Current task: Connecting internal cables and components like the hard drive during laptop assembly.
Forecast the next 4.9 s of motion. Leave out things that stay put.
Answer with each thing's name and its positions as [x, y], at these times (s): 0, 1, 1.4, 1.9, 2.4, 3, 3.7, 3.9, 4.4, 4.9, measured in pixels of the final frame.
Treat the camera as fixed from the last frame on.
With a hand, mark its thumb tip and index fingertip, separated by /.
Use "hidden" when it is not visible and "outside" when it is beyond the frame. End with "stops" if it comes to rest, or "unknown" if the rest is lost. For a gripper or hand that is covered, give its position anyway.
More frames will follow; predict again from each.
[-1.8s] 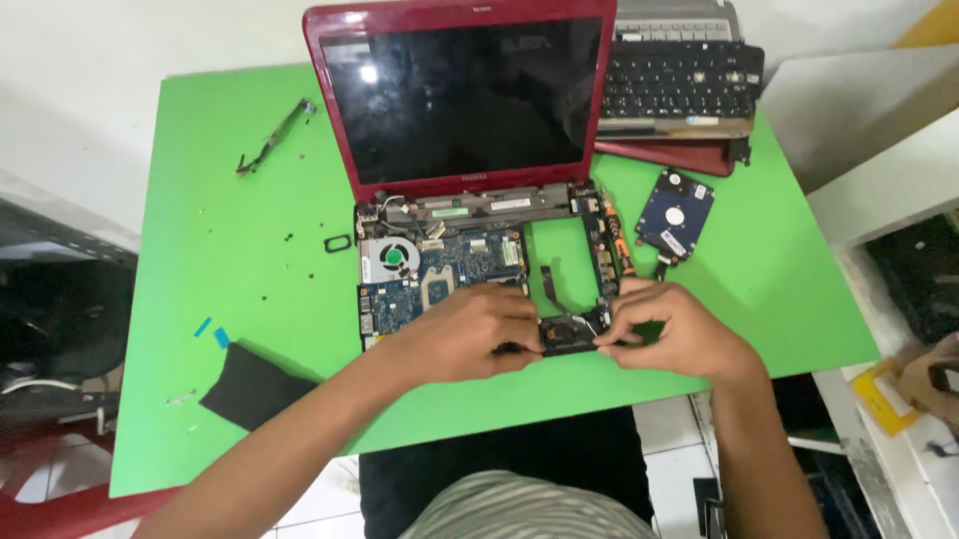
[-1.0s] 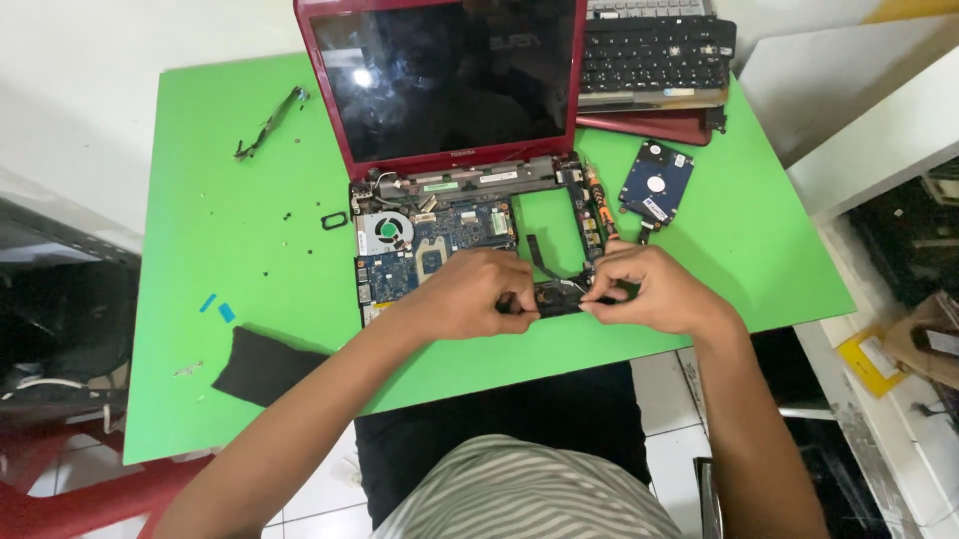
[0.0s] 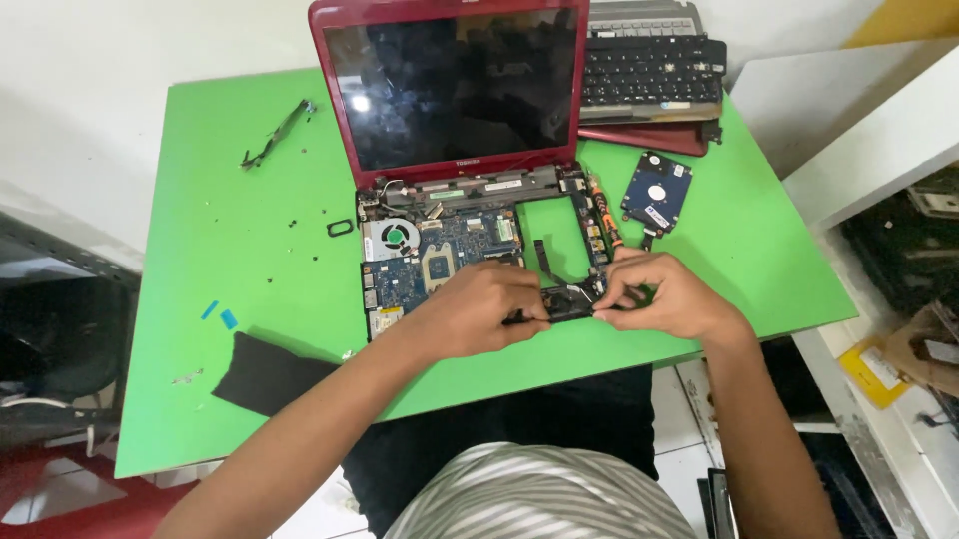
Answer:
right hand: [600, 317]/[607, 314] [608, 313]/[609, 310] [615, 315]/[613, 314] [616, 310]/[624, 311] [615, 312]/[615, 310] [614, 311]/[619, 309] [615, 297]/[613, 301] [614, 307]/[616, 309] stops

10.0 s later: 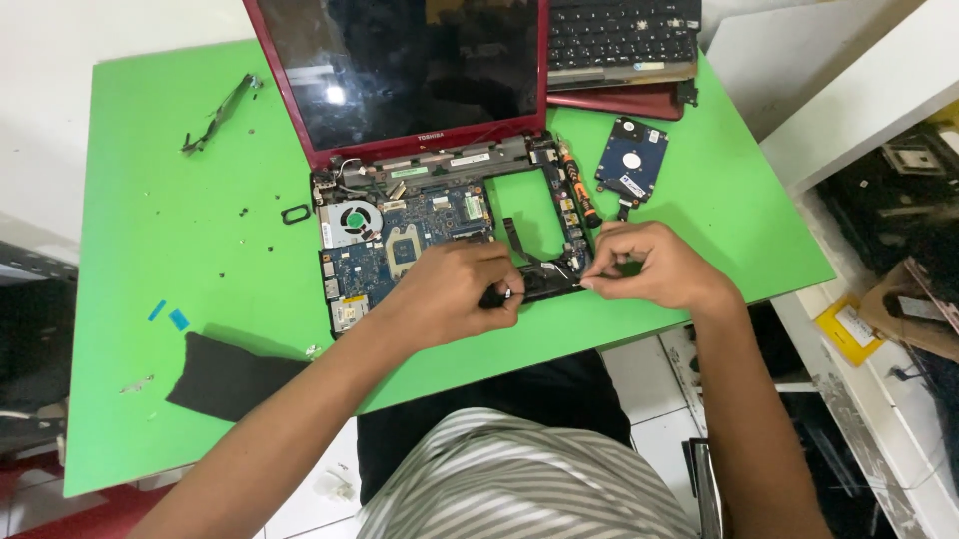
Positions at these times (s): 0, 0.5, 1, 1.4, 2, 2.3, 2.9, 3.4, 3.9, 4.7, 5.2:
left hand: [518, 300]/[500, 301] [514, 307]/[493, 305] [514, 301]/[500, 300] [515, 302]/[504, 298] [515, 302]/[508, 303] [514, 301]/[508, 303] [515, 302]/[506, 306] [532, 298]/[524, 289] [532, 296]/[524, 295] [531, 295]/[528, 298] [530, 297]/[534, 288]
right hand: [585, 287]/[595, 286] [585, 286]/[594, 287] [586, 285]/[592, 285] [589, 286]/[590, 284] [591, 287]/[597, 286] [591, 293]/[588, 286] [591, 290]/[592, 291] [590, 290]/[595, 286] [585, 289]/[594, 288] [584, 275]/[584, 283] [581, 289]/[573, 281]

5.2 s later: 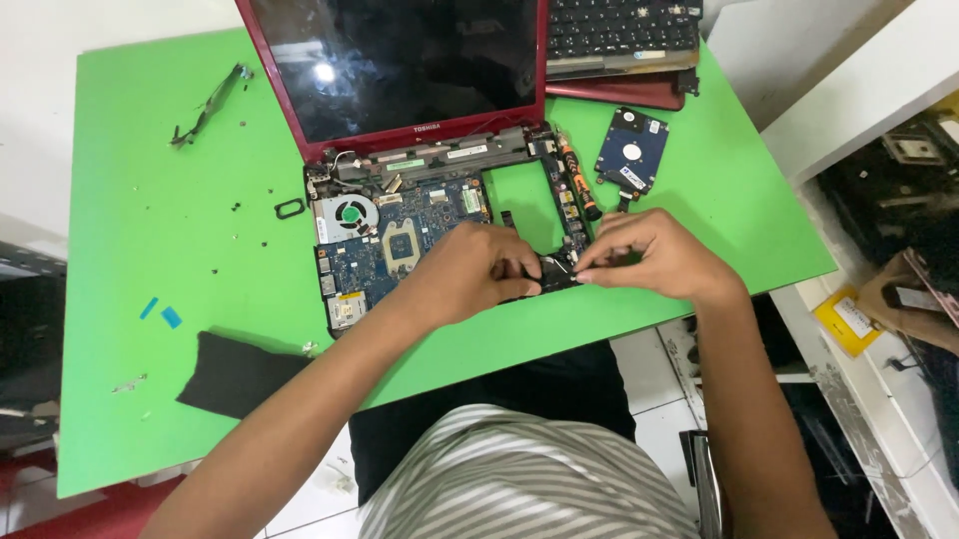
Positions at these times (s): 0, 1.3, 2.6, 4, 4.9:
left hand: [530, 290]/[534, 281] [526, 299]/[525, 292] [519, 293]/[523, 285] [520, 283]/[526, 277] [517, 297]/[520, 294]
right hand: [582, 282]/[574, 274] [589, 283]/[584, 280] [588, 270]/[586, 271] [587, 271]/[590, 268] [586, 278]/[605, 284]

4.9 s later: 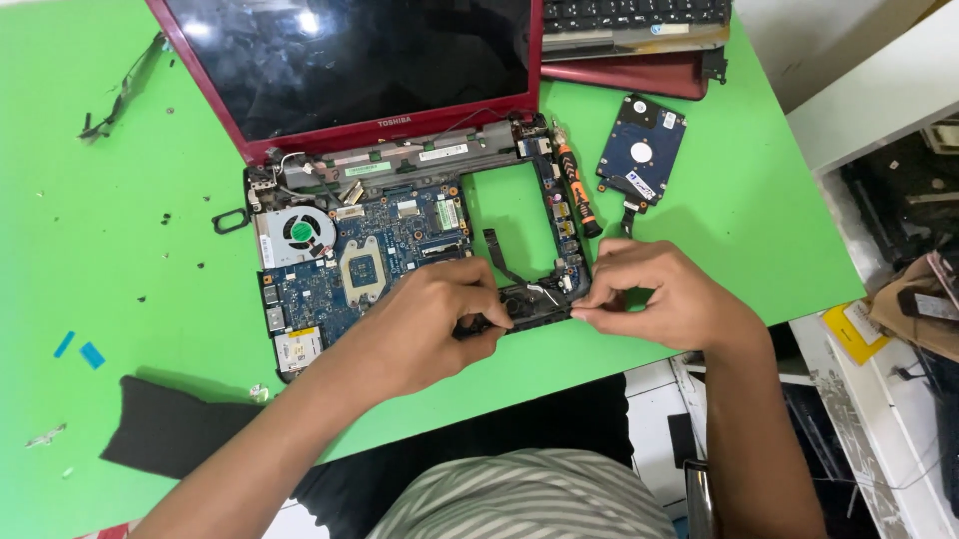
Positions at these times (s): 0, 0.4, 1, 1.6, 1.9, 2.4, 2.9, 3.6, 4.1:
left hand: [496, 334]/[500, 331] [495, 333]/[502, 324] [496, 331]/[502, 321] [492, 333]/[499, 323] [495, 332]/[502, 322] [494, 337]/[500, 325] [488, 334]/[491, 326] [465, 346]/[474, 339] [485, 332]/[486, 320]
right hand: [578, 313]/[600, 323] [576, 309]/[584, 315] [578, 305]/[573, 303] [579, 308]/[575, 308] [581, 309]/[577, 309] [581, 313]/[579, 310] [574, 316]/[571, 309] [562, 316]/[553, 314] [583, 310]/[579, 306]

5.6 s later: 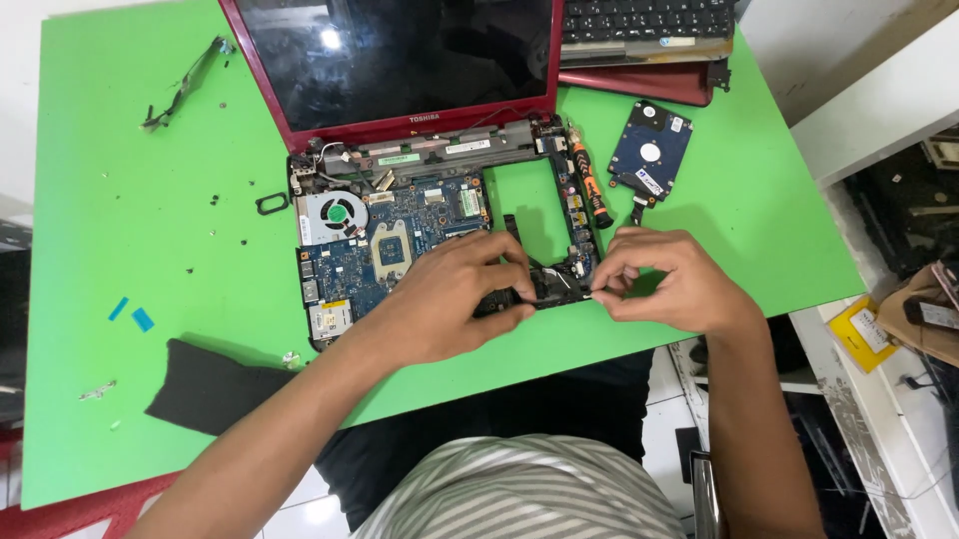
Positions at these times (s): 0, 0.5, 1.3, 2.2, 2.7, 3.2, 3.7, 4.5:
left hand: [521, 312]/[523, 303] [525, 311]/[525, 308] [530, 311]/[528, 309] [528, 312]/[532, 309] [553, 309]/[552, 305] [550, 307]/[550, 309] [551, 304]/[552, 299] [542, 304]/[547, 302]
right hand: [595, 301]/[595, 294] [602, 300]/[597, 292] [600, 300]/[600, 296] [602, 298]/[609, 299] [603, 298]/[608, 297] [611, 282]/[598, 277] [610, 274]/[601, 275] [600, 296]/[594, 291]

